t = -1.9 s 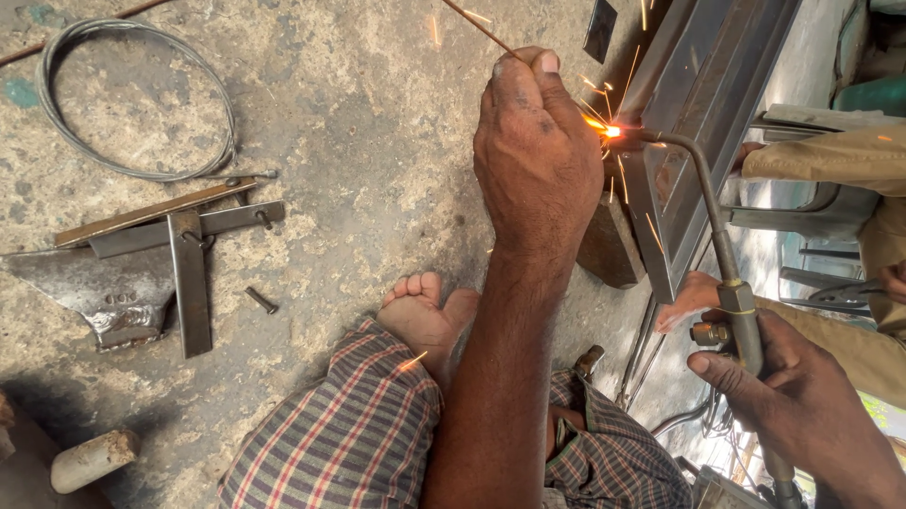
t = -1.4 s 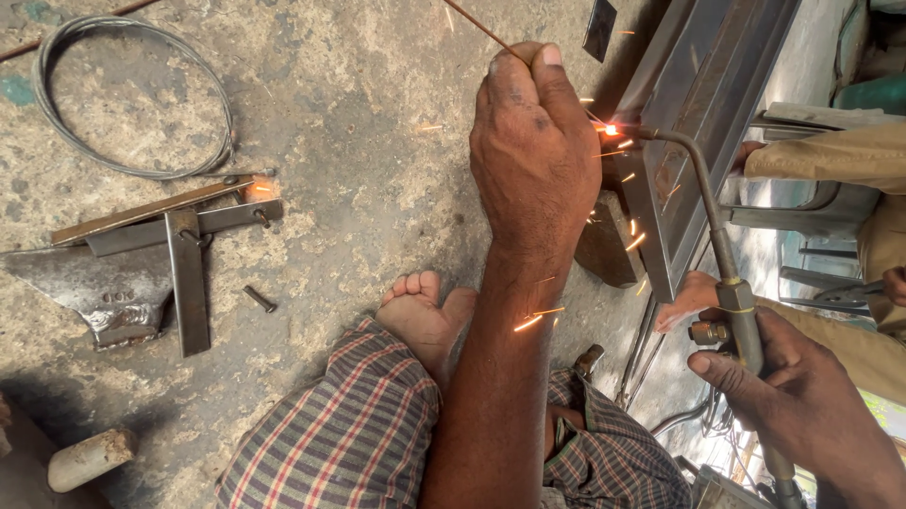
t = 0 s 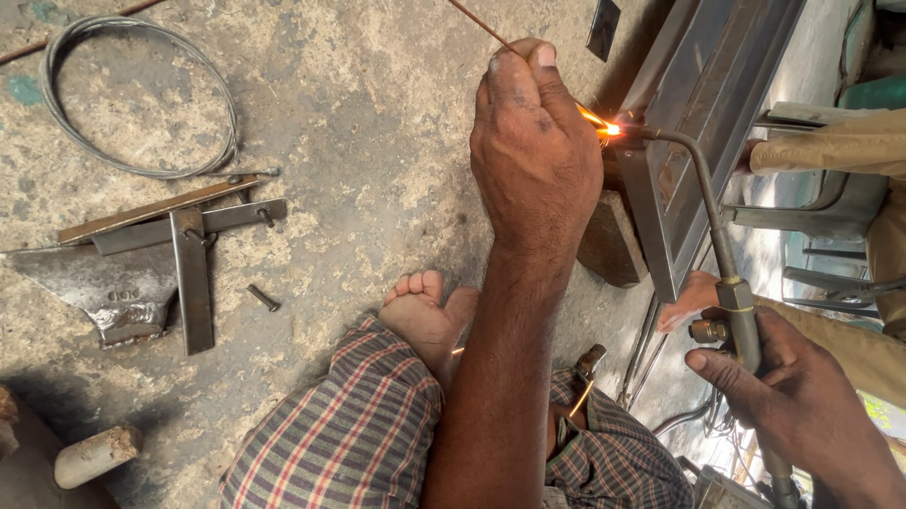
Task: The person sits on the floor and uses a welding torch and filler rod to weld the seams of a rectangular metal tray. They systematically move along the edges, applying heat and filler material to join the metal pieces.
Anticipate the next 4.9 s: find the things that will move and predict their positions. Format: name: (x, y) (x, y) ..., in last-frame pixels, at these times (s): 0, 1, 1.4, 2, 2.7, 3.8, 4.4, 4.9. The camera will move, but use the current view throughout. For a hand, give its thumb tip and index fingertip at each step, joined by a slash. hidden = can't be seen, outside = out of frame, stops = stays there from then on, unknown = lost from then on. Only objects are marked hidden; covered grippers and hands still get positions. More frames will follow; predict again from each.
gas welding torch: (735, 294) (733, 293) (733, 293) (736, 293) (742, 294) (737, 292) (761, 293) (754, 286)
right hand: (691, 359)/(714, 337) (692, 359)/(714, 334) (692, 363)/(713, 324) (692, 362)/(718, 337) (696, 361)/(721, 327) (693, 356)/(720, 337) (717, 366)/(754, 350) (712, 362)/(761, 360)

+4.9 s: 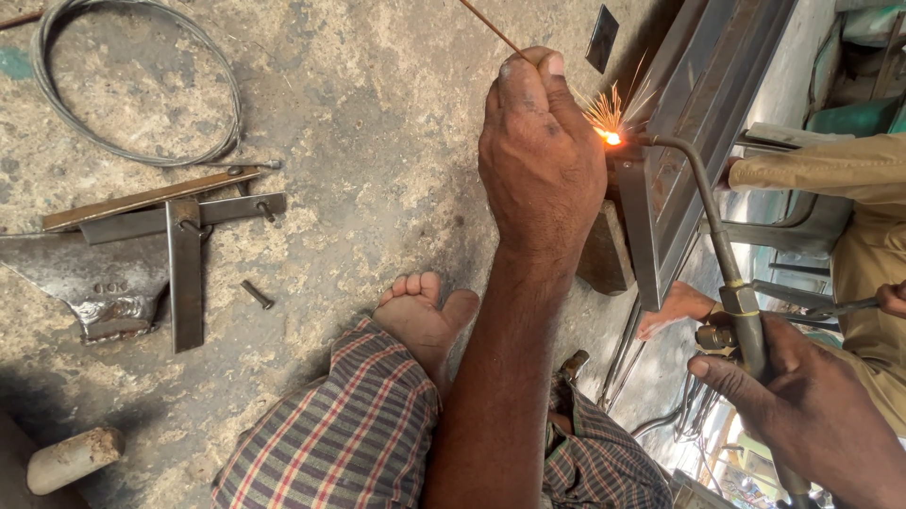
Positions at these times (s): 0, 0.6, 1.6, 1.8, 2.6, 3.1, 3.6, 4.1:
gas welding torch: (739, 298) (738, 298) (738, 299) (737, 298) (719, 311) (712, 308) stops
right hand: (698, 370)/(743, 370) (696, 370)/(740, 367) (695, 367)/(737, 364) (697, 367)/(740, 367) (676, 373)/(695, 341) (669, 364)/(697, 345) (672, 369)/(687, 335) (672, 370)/(691, 338)

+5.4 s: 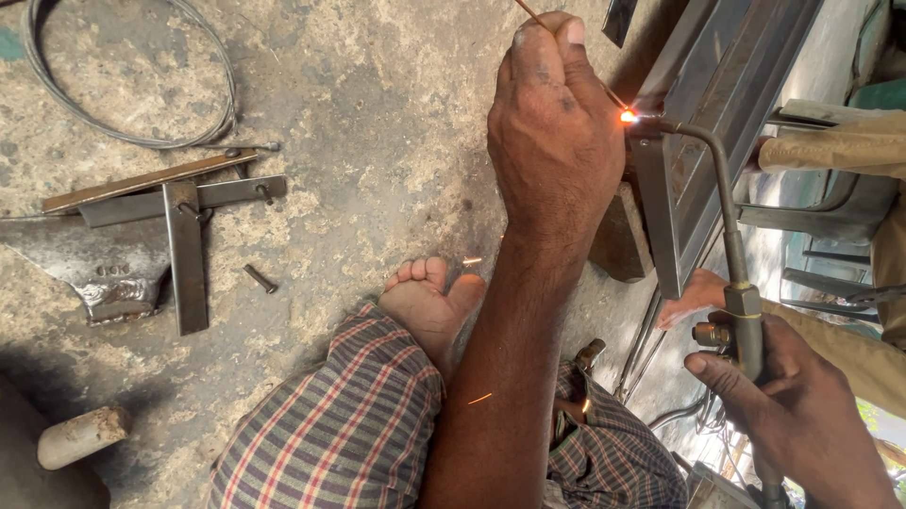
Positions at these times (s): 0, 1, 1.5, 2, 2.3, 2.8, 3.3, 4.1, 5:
gas welding torch: (742, 298) (735, 298) (733, 295) (749, 354) (746, 392) outside outside (581, 485) (607, 434)
thin copper-colored filler rod: (539, 21) (539, 21) (538, 19) (533, 1) (627, 3) outside outside (773, 284) (769, 317)
left hand: (576, 43)/(569, 30) (574, 35)/(569, 34) (575, 39)/(571, 33) (579, 9)/(592, 14) (710, 30)/(690, 18) outside outside (757, 294)/(758, 295) (755, 326)/(754, 325)
right hand: (691, 361)/(722, 330) (689, 362)/(723, 338) (686, 355)/(723, 328) (711, 407)/(724, 380) (710, 437)/(716, 411) outside outside (573, 488)/(565, 469) (596, 462)/(594, 447)

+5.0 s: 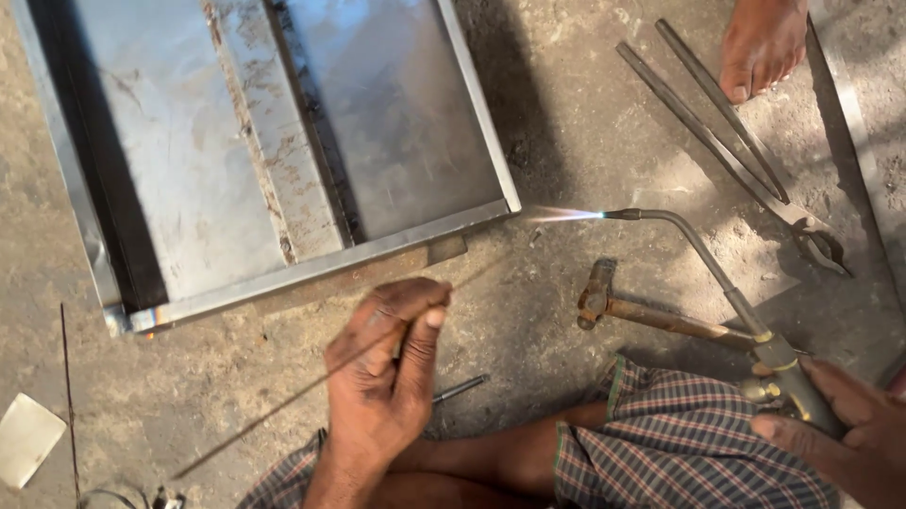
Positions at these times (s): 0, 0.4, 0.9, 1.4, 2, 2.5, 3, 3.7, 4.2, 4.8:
gas welding torch: (772, 351) (772, 397) (769, 414) (761, 411) (759, 367) (713, 327) (704, 314) stops
thin copper-colored filler rod: (354, 356) (319, 375) (363, 304) (358, 307) (344, 319) (347, 281) (345, 279) stops
left hand: (441, 308)/(452, 299) (409, 327)/(415, 308) (408, 283)/(415, 256) (406, 286)/(418, 262) (425, 297)/(435, 276) (427, 264)/(432, 247) (426, 260)/(431, 244) stops
right hand: (755, 418)/(769, 378) (760, 475)/(782, 433) (747, 472)/(768, 442) (747, 476)/(763, 441) (748, 437)/(759, 394) (710, 394)/(720, 357) (701, 383)/(712, 351) stops

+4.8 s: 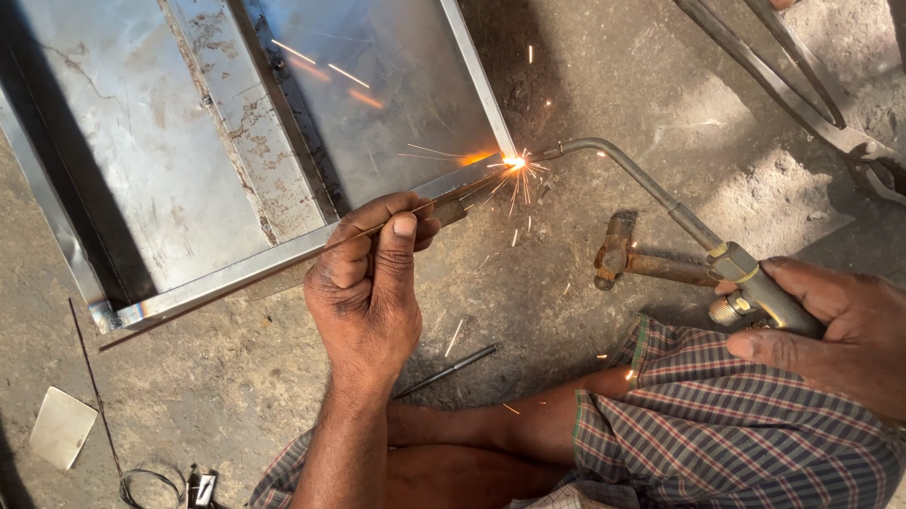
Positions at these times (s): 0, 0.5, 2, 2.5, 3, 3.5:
gas welding torch: (732, 260) (734, 261) (732, 263) (825, 326) (817, 391) (809, 378)
thin copper-colored filler rod: (314, 253) (320, 255) (312, 237) (173, 296) (53, 383) (29, 398)
left hand: (406, 227)/(414, 210) (410, 226)/(418, 210) (394, 217)/(400, 196) (305, 239)/(312, 212) (65, 374)/(106, 334) (26, 394)/(78, 347)
right hand: (725, 337)/(738, 301) (730, 339)/(742, 303) (724, 343)/(737, 304) (808, 407)/(812, 354) (801, 452)/(814, 410) (796, 445)/(817, 401)

